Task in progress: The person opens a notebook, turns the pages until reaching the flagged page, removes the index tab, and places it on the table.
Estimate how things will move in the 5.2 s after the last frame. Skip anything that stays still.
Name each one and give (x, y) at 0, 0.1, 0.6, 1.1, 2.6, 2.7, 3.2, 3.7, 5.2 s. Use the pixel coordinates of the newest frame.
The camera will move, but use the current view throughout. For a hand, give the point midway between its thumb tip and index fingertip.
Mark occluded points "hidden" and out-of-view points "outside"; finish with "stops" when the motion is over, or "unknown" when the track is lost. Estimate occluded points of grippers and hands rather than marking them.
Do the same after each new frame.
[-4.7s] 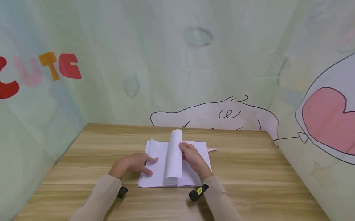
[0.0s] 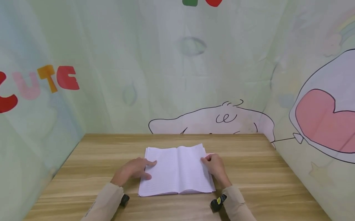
right hand: (196, 159) (195, 159) (188, 152) (171, 155) (186, 160) (190, 160) (198, 161) stops

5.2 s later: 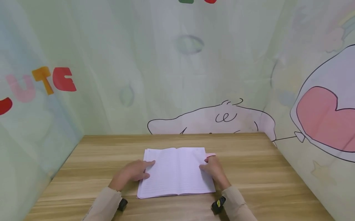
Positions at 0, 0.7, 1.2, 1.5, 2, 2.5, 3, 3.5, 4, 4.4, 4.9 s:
left hand: (146, 168) (145, 169) (144, 173) (144, 173) (147, 167) (153, 163) (154, 164) (149, 158) (148, 168) (147, 171) (146, 173)
right hand: (196, 163) (196, 157) (185, 150) (174, 152) (158, 160) (155, 165) (163, 160) (192, 152) (200, 161) (197, 164) (197, 165)

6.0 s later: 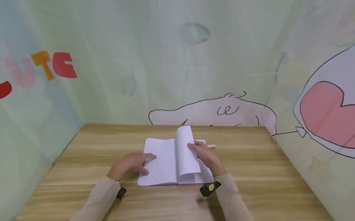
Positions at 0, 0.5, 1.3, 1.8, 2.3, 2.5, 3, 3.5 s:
open white lined notebook: (176, 161) (176, 162) (177, 162) (176, 161) (172, 162) (170, 162) (167, 163) (167, 164)
left hand: (146, 165) (147, 164) (150, 151) (147, 160) (143, 161) (141, 161) (138, 163) (137, 163)
right hand: (181, 144) (167, 146) (151, 154) (169, 147) (183, 146) (186, 146) stops

